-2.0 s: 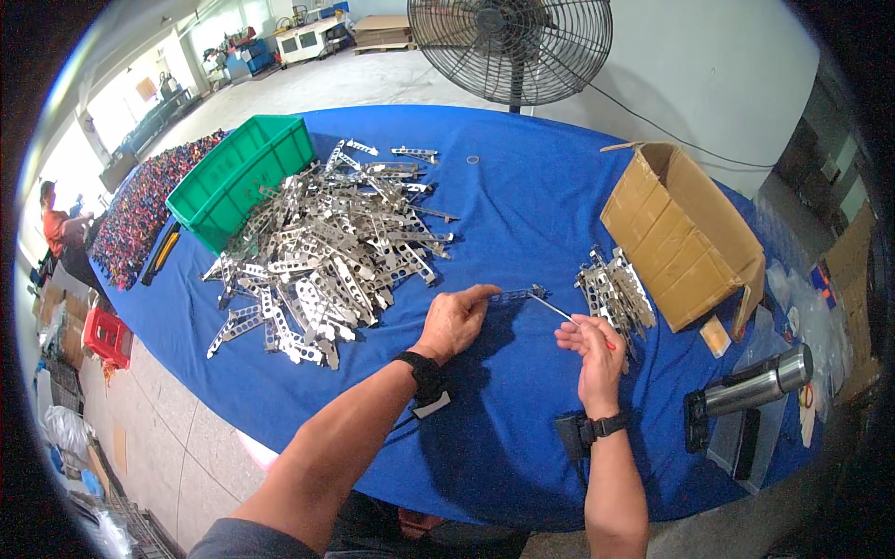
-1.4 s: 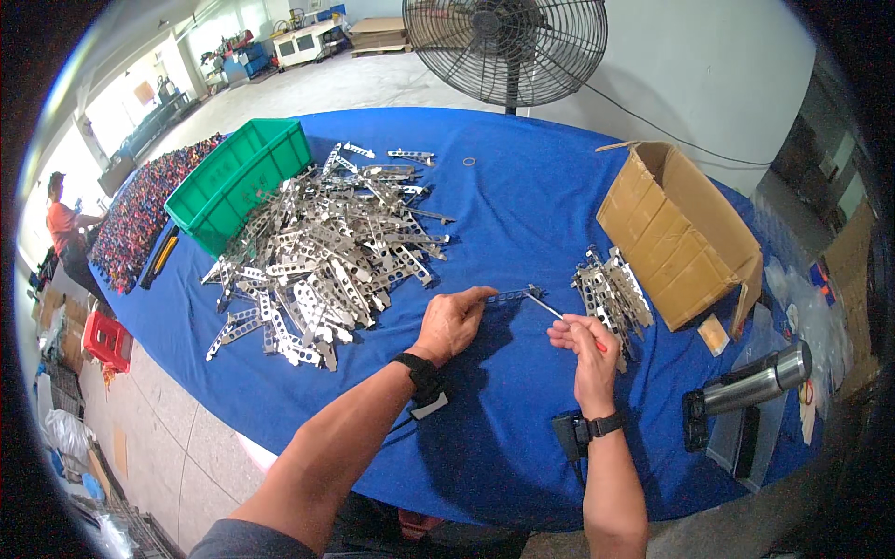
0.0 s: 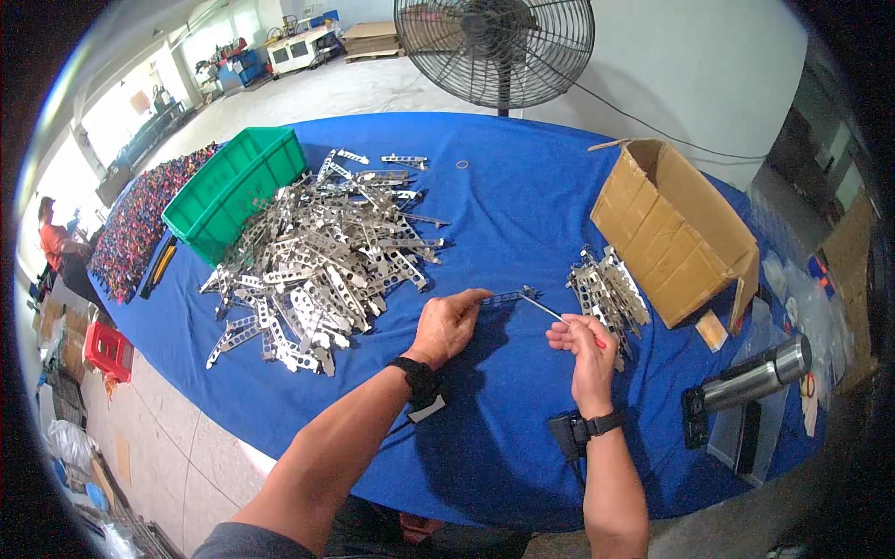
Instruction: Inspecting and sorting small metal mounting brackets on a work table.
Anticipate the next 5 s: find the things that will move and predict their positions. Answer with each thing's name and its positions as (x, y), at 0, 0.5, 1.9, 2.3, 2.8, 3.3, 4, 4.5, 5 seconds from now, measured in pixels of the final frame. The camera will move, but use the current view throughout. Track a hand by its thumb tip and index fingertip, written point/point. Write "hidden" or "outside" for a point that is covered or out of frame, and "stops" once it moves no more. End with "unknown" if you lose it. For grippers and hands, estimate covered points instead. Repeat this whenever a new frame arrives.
right hand: (575, 321)/(561, 319) (569, 324)/(554, 322) (558, 321)/(542, 321) stops

